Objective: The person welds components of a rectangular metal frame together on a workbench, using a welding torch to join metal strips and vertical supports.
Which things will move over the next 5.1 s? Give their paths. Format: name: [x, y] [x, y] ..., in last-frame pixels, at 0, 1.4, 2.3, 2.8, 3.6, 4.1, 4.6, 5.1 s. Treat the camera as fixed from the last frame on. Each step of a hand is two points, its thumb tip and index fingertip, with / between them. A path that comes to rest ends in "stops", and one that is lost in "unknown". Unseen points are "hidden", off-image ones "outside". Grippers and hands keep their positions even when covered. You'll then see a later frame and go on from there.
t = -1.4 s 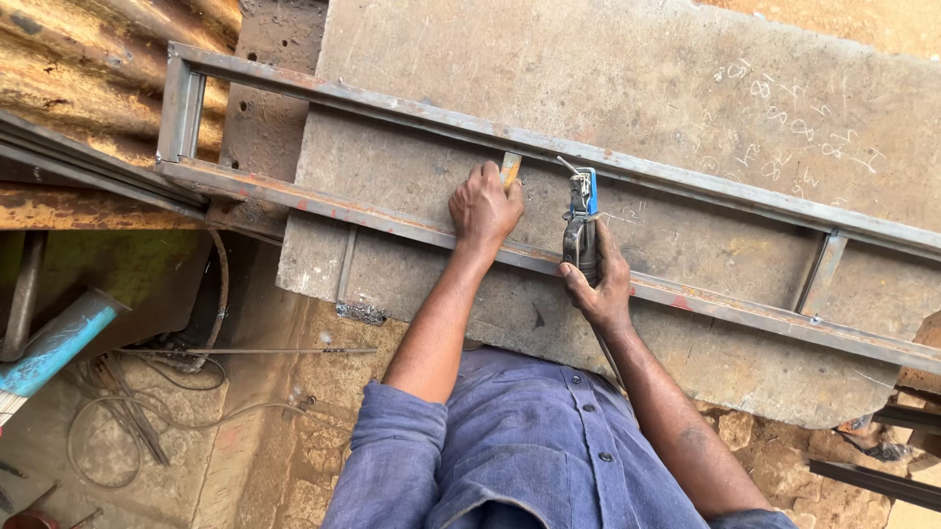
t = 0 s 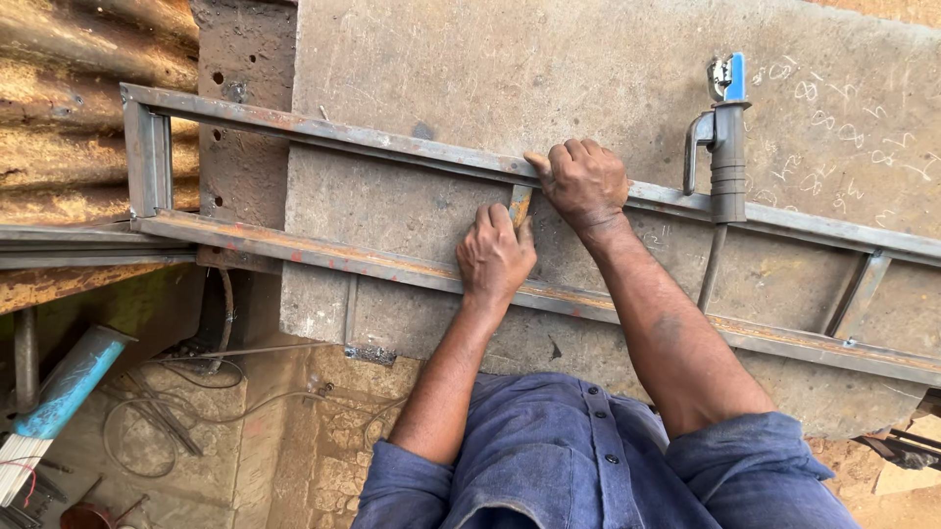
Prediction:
blue and black electrode holder: [726, 140] [726, 140] [726, 140] [726, 140] [726, 140] [726, 140] [722, 129] [604, 279]
short rusty metal crosspiece: [519, 209] [514, 222] [516, 216] [513, 195] [510, 208] [510, 227] [519, 208] [519, 244]
left hand: [526, 220]/[503, 217] [514, 255]/[487, 259] [511, 253]/[496, 256] [522, 181]/[494, 182] [516, 192]/[496, 207] [504, 254]/[482, 244] [519, 202]/[503, 204] [520, 268]/[495, 263]
right hand: [527, 155]/[561, 171] [539, 174]/[561, 152] [535, 170]/[557, 158] [530, 170]/[554, 152] [532, 171]/[555, 152] [559, 158]/[587, 115] [670, 153]/[734, 107] [592, 309]/[614, 235]

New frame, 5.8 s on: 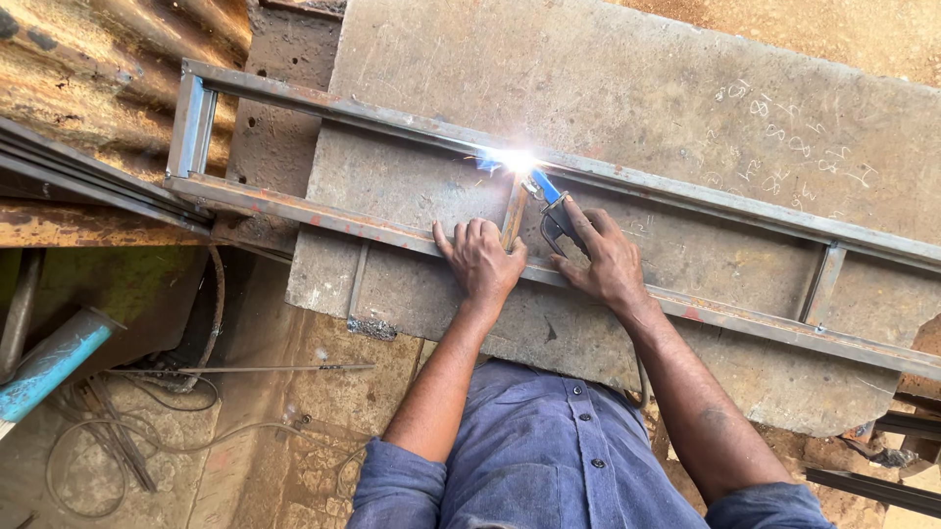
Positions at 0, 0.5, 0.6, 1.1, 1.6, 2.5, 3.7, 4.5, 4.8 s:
blue and black electrode holder: [563, 216] [560, 214] [562, 215] [573, 266] [572, 280] [569, 276] [616, 373] [568, 396] [500, 397]
short rusty metal crosspiece: [515, 212] [512, 213] [513, 215] [511, 187] stops
left hand: [514, 241]/[493, 239] [516, 240]/[491, 235] [516, 237]/[491, 228] [489, 242]/[495, 237] [487, 246]/[498, 216] [487, 244]/[498, 213] [389, 355]/[384, 352] [177, 474]/[170, 475] [64, 479]/[65, 476]
right hand: [556, 262]/[568, 198] [557, 262]/[568, 198] [557, 262]/[568, 198] [574, 317]/[582, 248] [573, 327]/[570, 261] [574, 323]/[565, 257] [650, 384]/[610, 357] [570, 378]/[555, 365] [503, 378]/[489, 376]

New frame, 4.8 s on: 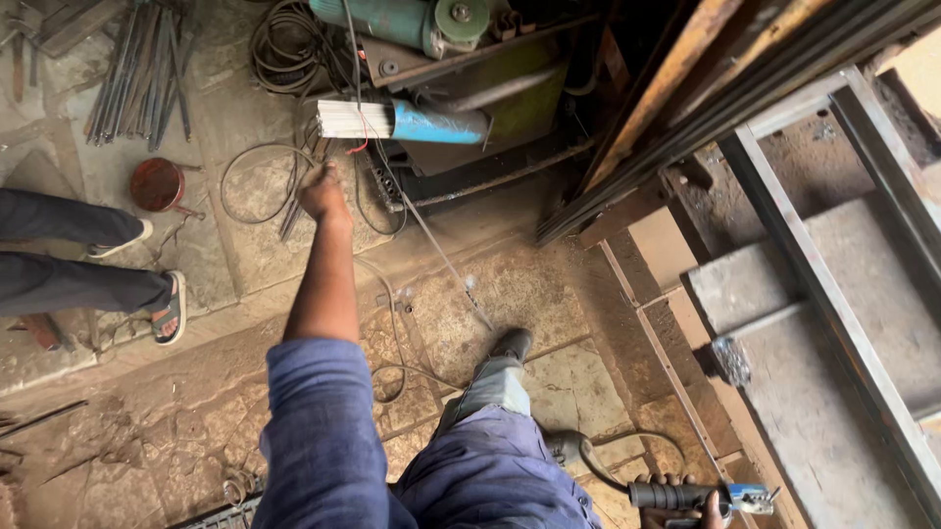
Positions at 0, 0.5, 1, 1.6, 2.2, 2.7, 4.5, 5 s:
blue and black electrode holder: [703, 498] [687, 503] [674, 503] outside outside outside outside outside
long welding electrode rod: hidden hidden [258, 98] [500, 305] outside outside outside outside
left hand: [332, 157]/[330, 155] [340, 127]/[336, 118] [179, 82]/[177, 80] unknown
right hand: [726, 491]/[691, 471] [719, 494]/[680, 468] [713, 510]/[672, 473] outside outside outside outside outside

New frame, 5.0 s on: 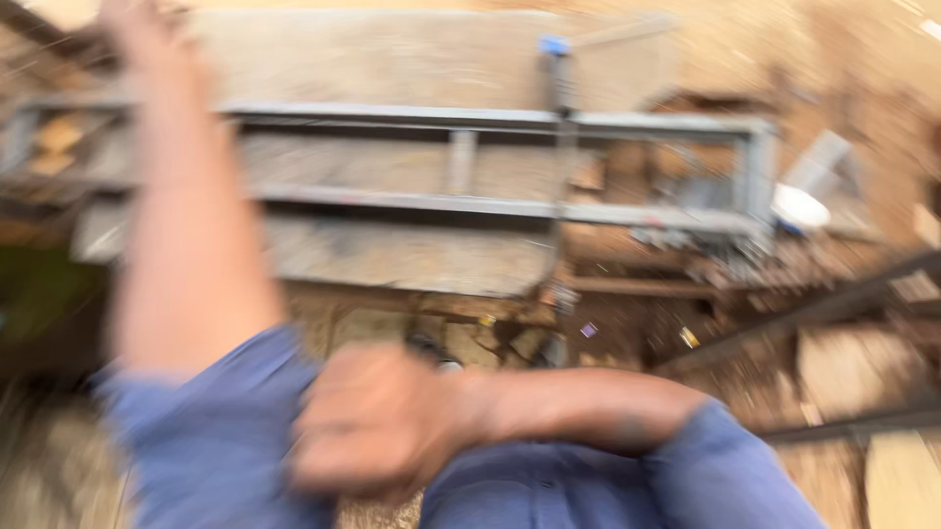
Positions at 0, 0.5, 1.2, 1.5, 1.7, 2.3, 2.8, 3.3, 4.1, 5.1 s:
left hand: outside/[196, 11] [366, 121]/[364, 131] [342, 316]/[331, 307] [335, 325]/[326, 328] [338, 320]/[329, 325] [343, 315]/[334, 319] [346, 320]/[335, 323] [349, 322]/[337, 325] [355, 315]/[344, 316] [554, 273]/[538, 244]
right hand: [333, 480]/[318, 455] [419, 468]/[387, 440] [789, 252]/[798, 247] [801, 248]/[820, 266] [783, 241]/[825, 266] [793, 246]/[807, 245] [768, 207]/[782, 197] [740, 202]/[760, 200] [738, 216]/[763, 224] [570, 235]/[567, 224]

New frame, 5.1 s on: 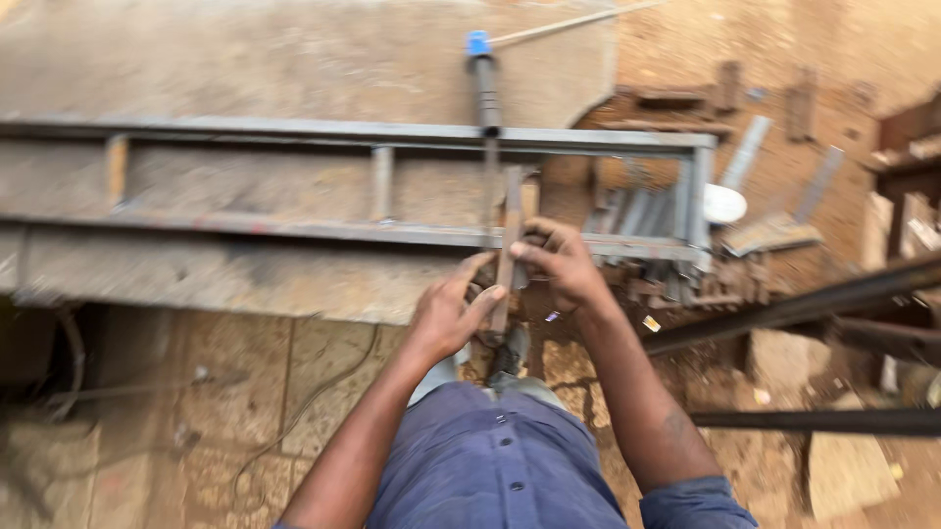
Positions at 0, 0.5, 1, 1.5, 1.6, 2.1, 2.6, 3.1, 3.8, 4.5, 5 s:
blue and black electrode holder: [484, 84] [484, 84] [458, 105] [476, 64] [503, 68] [537, 267] [494, 336] [469, 294] [445, 312] [442, 311] [437, 313]
long welding electrode rod: [573, 22] [573, 22] [533, 41] [519, 92] [516, 104] [499, 165] [452, 239] [425, 216] [406, 233] [408, 224] [403, 217]
short flat metal strip: [513, 213] [406, 222] [390, 209] stops
short flat metal strip: [503, 287] [352, 211] [373, 192] [372, 182] stops
left hand: [495, 293]/[481, 259] [358, 246]/[349, 228] [380, 212]/[372, 192] [378, 210]/[369, 195] [379, 209]/[371, 196] [380, 205]/[373, 204] stops
right hand: [515, 247]/[514, 232] [424, 232]/[425, 223] [463, 98]/[473, 70] [472, 84]/[498, 52] [494, 76]/[514, 55] [491, 301]/[517, 282] [457, 356]/[497, 309] [441, 324]/[473, 284] [428, 333]/[457, 295] [424, 329]/[457, 294] [409, 326]/[437, 292]

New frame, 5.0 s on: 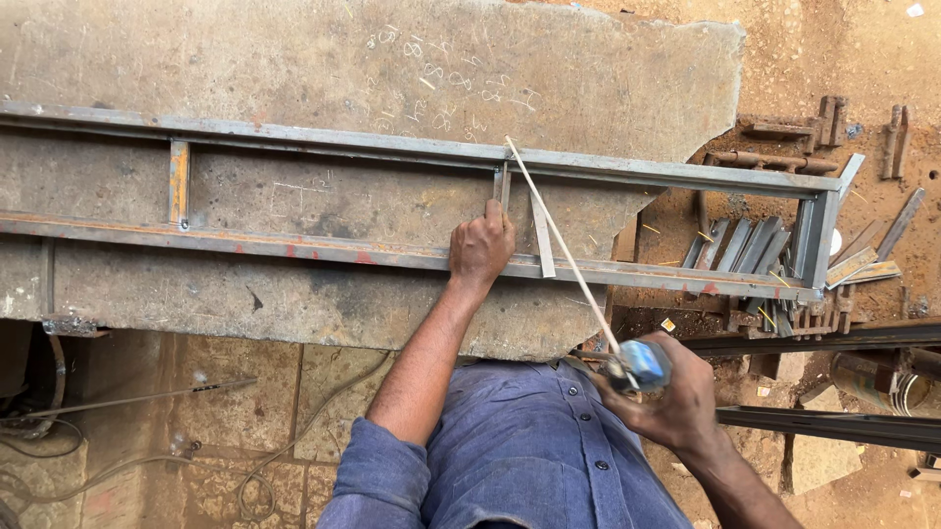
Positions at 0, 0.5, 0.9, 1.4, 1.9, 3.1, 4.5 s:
blue and black electrode holder: [637, 369] [621, 365] [620, 365] [619, 362] [618, 361] hidden [820, 244]
long welding electrode rod: [563, 247] [558, 264] [555, 262] [553, 258] [554, 263] hidden [665, 211]
left hand: [500, 218]/[495, 216] [498, 218]/[495, 220] [510, 225]/[492, 208] [504, 216]/[496, 217] [502, 217]/[495, 209] [491, 245]/[487, 244] [511, 205]/[488, 202]
right hand: [597, 378]/[627, 343] [593, 383]/[625, 344] [592, 384]/[624, 343] [591, 382]/[624, 342] [589, 380]/[621, 340] [927, 331]/[907, 312] [799, 289]/[802, 254]

